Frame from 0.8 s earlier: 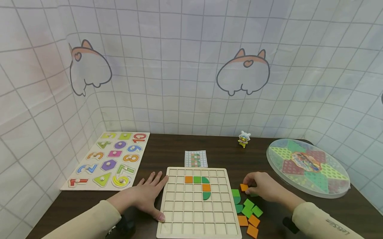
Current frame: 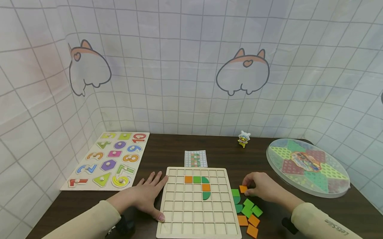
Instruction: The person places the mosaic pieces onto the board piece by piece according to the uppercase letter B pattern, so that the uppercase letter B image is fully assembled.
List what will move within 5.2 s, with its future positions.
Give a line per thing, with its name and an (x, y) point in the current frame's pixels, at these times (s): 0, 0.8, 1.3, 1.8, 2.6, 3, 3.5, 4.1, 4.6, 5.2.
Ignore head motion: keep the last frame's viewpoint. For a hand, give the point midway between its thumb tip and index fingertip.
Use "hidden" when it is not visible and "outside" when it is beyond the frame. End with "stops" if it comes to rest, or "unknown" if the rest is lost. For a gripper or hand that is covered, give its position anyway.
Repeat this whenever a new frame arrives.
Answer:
light green square tile: (248, 192) (252, 192) (252, 188) (229, 185) (200, 192) (198, 195) stops
right hand: (241, 188) (250, 191) (249, 187) (226, 184) (200, 191) (197, 196) stops

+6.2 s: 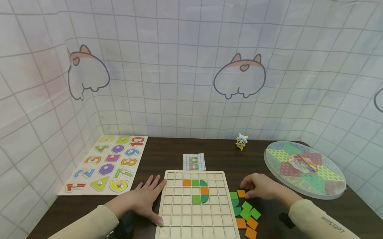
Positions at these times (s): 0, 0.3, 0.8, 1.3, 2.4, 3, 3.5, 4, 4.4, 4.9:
orange square tile: (241, 194) (241, 194) (232, 183) (200, 184) (197, 181) (235, 182) stops
right hand: (240, 190) (240, 192) (231, 183) (201, 183) (198, 180) (235, 181) (234, 192) stops

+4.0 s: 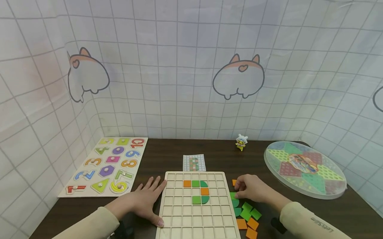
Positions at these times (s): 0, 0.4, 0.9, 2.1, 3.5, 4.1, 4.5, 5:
light green square tile: (233, 195) (233, 195) (235, 191) (192, 188) (186, 191) stops
right hand: (233, 191) (232, 192) (233, 190) (193, 188) (187, 190) (201, 180) (228, 178) (234, 183)

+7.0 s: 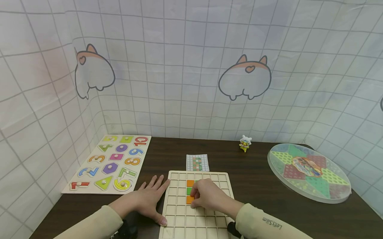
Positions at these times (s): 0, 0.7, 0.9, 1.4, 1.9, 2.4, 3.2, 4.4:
light green square tile: (259, 216) (259, 216) (259, 216) (259, 216) (259, 216) (257, 215) (261, 207) (209, 202)
right hand: (190, 200) (190, 199) (190, 199) (217, 187) (248, 198) (255, 206) (259, 205) (209, 201)

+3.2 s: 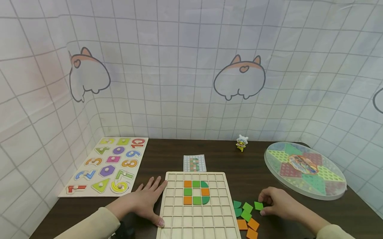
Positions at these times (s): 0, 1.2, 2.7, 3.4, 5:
light green square tile: (259, 206) (206, 202) (186, 210) stops
right hand: (256, 204) (206, 201) (188, 209) (189, 207) (249, 224)

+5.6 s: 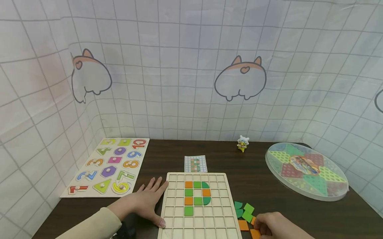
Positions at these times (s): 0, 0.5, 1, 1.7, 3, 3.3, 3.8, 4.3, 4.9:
orange square tile: (255, 234) (237, 213) (209, 208) (199, 211) stops
right hand: (252, 228) (234, 213) (208, 206) (199, 210) (197, 210) (201, 206) (231, 194) (234, 201) (234, 198)

